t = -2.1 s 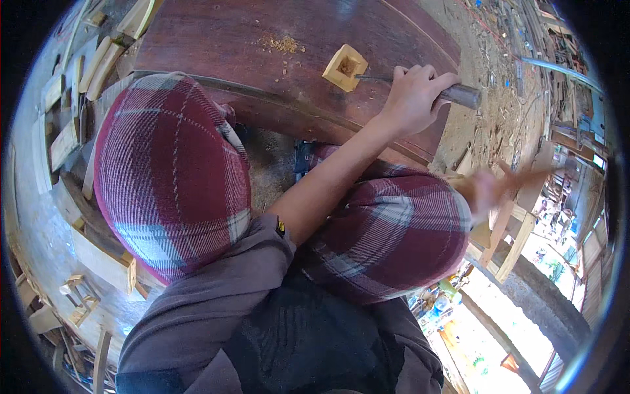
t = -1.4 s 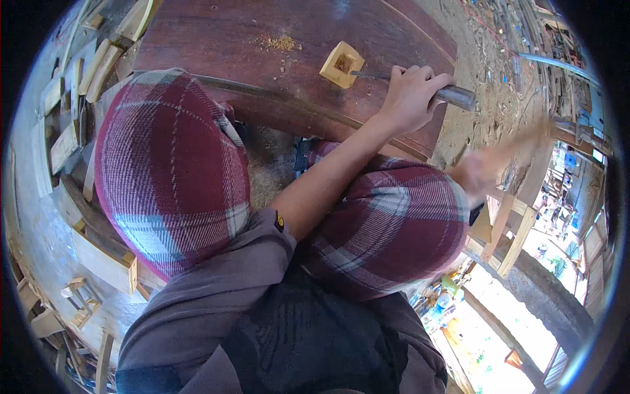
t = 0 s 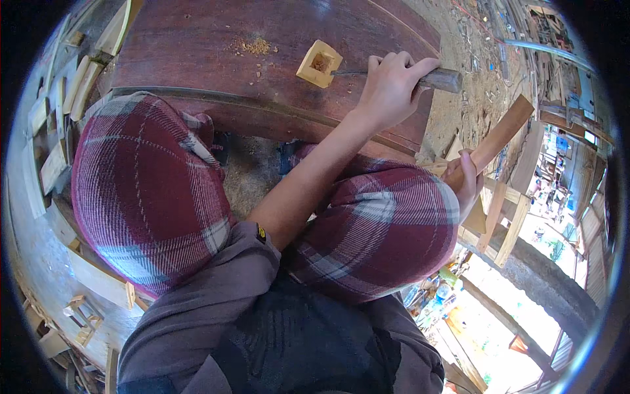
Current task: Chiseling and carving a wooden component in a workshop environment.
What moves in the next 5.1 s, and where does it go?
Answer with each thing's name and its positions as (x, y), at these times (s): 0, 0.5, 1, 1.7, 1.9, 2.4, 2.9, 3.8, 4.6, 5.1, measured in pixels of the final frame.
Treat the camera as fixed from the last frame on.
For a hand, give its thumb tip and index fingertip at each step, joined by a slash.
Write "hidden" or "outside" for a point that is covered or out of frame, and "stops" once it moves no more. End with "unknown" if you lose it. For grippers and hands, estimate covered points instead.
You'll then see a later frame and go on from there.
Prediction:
chisel with dark handle: (406, 76) (402, 75) (403, 80) (392, 86) (395, 85) (396, 75) (409, 75) (397, 67) (387, 69) (392, 73)
wooden striking stick: (495, 140) (495, 142) (475, 121) (466, 116) (500, 150) (495, 137) (489, 134) (439, 114) (442, 112) (437, 109)
left hand: (420, 87)/(436, 65) (416, 85)/(434, 64) (418, 94)/(431, 74) (412, 104)/(426, 91) (415, 99)/(431, 86) (421, 88)/(432, 68) (429, 89)/(447, 68) (409, 78)/(423, 55) (393, 78)/(401, 59) (393, 79)/(408, 60)
right hand: (468, 152)/(466, 153) (469, 154)/(463, 156) (437, 145)/(455, 143) (430, 136)/(451, 133) (464, 155)/(480, 161) (457, 152)/(476, 156) (450, 152)/(469, 151) (412, 138)/(437, 136) (417, 137)/(437, 141) (412, 136)/(433, 137)

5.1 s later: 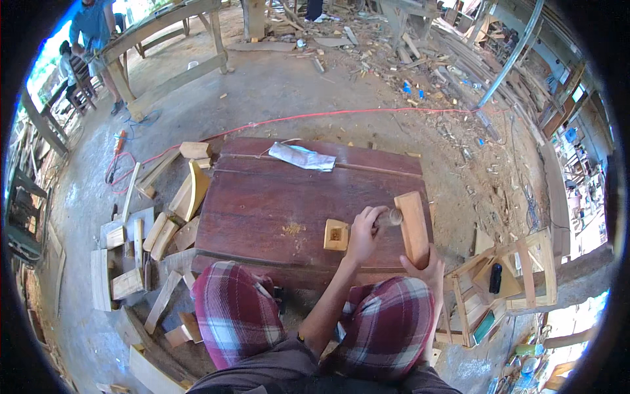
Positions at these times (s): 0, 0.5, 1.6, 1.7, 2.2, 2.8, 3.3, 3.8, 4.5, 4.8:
chisel with dark handle: (377, 222) (386, 230) (382, 224) (382, 225) (396, 230) (397, 227) stops
wooden striking stick: (414, 230) (428, 227) (383, 259) (382, 260) (399, 257) (398, 257) (399, 258) (400, 258) (403, 258) (437, 244)
small wooden block with square hole: (337, 235) (337, 235) (337, 235) (334, 238) (330, 242) (325, 243) stops
left hand: (380, 225)/(383, 208) (392, 235)/(396, 223) (393, 222)/(388, 214) (394, 223)/(389, 214) (407, 232)/(407, 218) (408, 228)/(407, 215) stops
right hand: (402, 258)/(422, 250) (413, 255)/(433, 245) (392, 283)/(403, 264) (391, 285)/(399, 264) (404, 280)/(413, 259) (405, 282)/(413, 260) (405, 284)/(412, 263) (406, 284)/(414, 261) (406, 283)/(415, 261) (434, 270)/(444, 253)

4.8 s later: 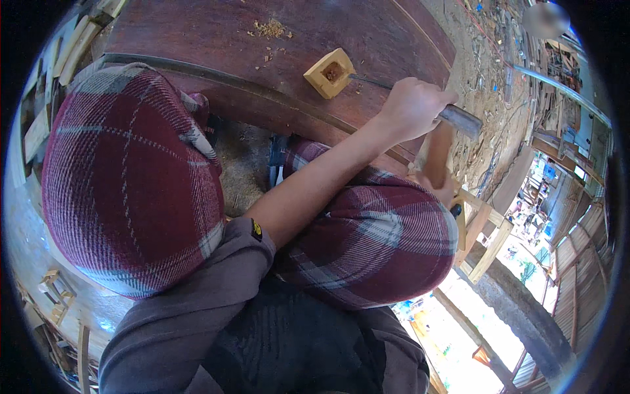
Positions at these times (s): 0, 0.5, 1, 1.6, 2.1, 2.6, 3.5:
wooden striking stick: (438, 153) (501, 197) (514, 229) (521, 227) (463, 145) (503, 204) (498, 204)
left hand: (435, 116)/(448, 105) (442, 115)/(448, 105) (438, 116)/(448, 107) (431, 121)/(440, 113) (434, 117)/(441, 109) (425, 115)/(433, 111) (439, 123)/(445, 117)
right hand: (421, 177)/(437, 165) (460, 177)/(467, 168) (481, 205)/(497, 193) (478, 215)/(495, 207) (457, 196)/(469, 200) (421, 196)/(417, 212) (439, 197)/(453, 191)

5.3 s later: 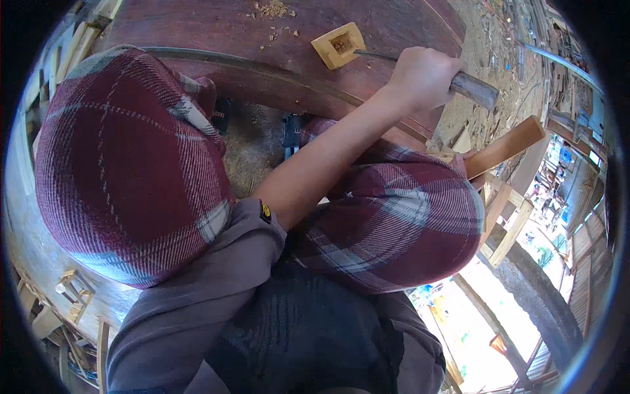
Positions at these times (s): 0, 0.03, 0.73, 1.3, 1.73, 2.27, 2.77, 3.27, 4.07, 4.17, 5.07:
chisel with dark handle: (433, 74) (433, 73) (432, 74) (424, 89) (414, 96) (418, 90) (417, 82) (428, 75) (424, 76) (427, 76) (440, 78)
wooden striking stick: (502, 149) (502, 149) (501, 145) (505, 151) (502, 149) (504, 151) (524, 198) (487, 119) (531, 188) (480, 122) (510, 164)
left hand: (448, 85)/(456, 77) (448, 85)/(456, 77) (448, 86)/(456, 77) (440, 106)/(447, 98) (436, 116)/(438, 114) (436, 111)/(439, 105) (437, 106)/(441, 99) (442, 92)/(451, 80) (442, 89)/(450, 83) (443, 87)/(449, 83) (454, 91)/(464, 85)
right hand: (454, 153)/(466, 154) (454, 153)/(467, 154) (451, 153)/(466, 154) (452, 159)/(471, 156) (449, 160)/(469, 155) (450, 166)/(470, 163) (468, 156)/(475, 155) (464, 153)/(471, 152) (465, 150)/(474, 148) (446, 148)/(459, 148) (453, 164)/(472, 156)

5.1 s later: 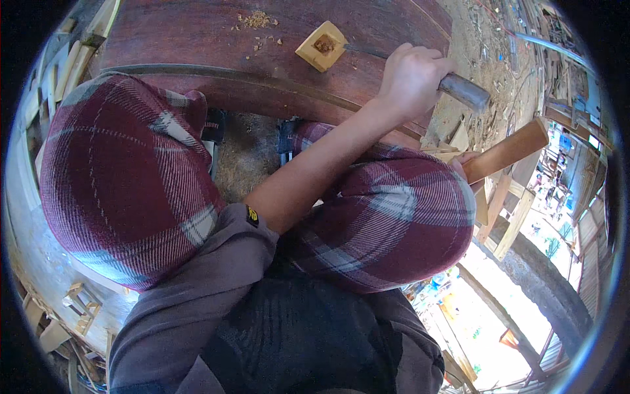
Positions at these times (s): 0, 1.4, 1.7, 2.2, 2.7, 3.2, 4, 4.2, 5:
chisel with dark handle: (423, 72) (409, 65) (402, 48) (413, 63) (414, 60) (416, 63) (415, 62) (422, 62) (415, 64)
wooden striking stick: (504, 153) (469, 117) (466, 117) (474, 121) (474, 119) (474, 123) (483, 127) (525, 172) (520, 168)
left hand: (438, 83)/(448, 77) (428, 72)/(434, 57) (425, 59)/(432, 43) (430, 69)/(437, 56) (432, 71)/(440, 57) stops
right hand: (446, 158)/(466, 149) (428, 151)/(448, 144) (426, 152)/(448, 143) (425, 152)/(449, 143) (424, 152)/(451, 143) (427, 150)/(454, 143) (448, 153)/(467, 147) (460, 157)/(478, 149) (472, 159)/(481, 157)

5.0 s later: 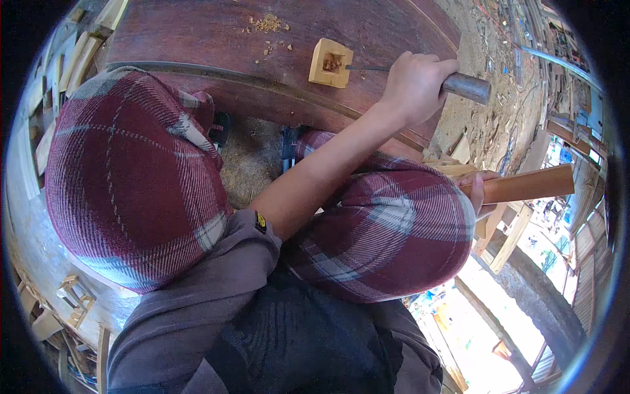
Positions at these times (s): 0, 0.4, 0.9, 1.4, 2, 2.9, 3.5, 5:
chisel with dark handle: (425, 78) (424, 73) (422, 75) (425, 77) (425, 75) (422, 82) (419, 89) (417, 91)
wooden striking stick: (522, 186) (534, 212) (482, 112) (538, 186) (527, 160) (494, 126) (477, 121) (490, 126)
left hand: (443, 87)/(451, 75) (443, 84)/(449, 72) (443, 86)/(449, 73) (450, 92)/(456, 78) (443, 85)/(447, 74) (438, 94)/(443, 87) (435, 98)/(440, 91) (433, 102)/(441, 95)
right hand: (475, 174)/(484, 173) (496, 186)/(504, 187) (459, 146)/(471, 147) (474, 179)/(480, 173) (469, 148)/(470, 164) (459, 150)/(470, 160) (436, 137)/(448, 144) (447, 151)/(463, 154)

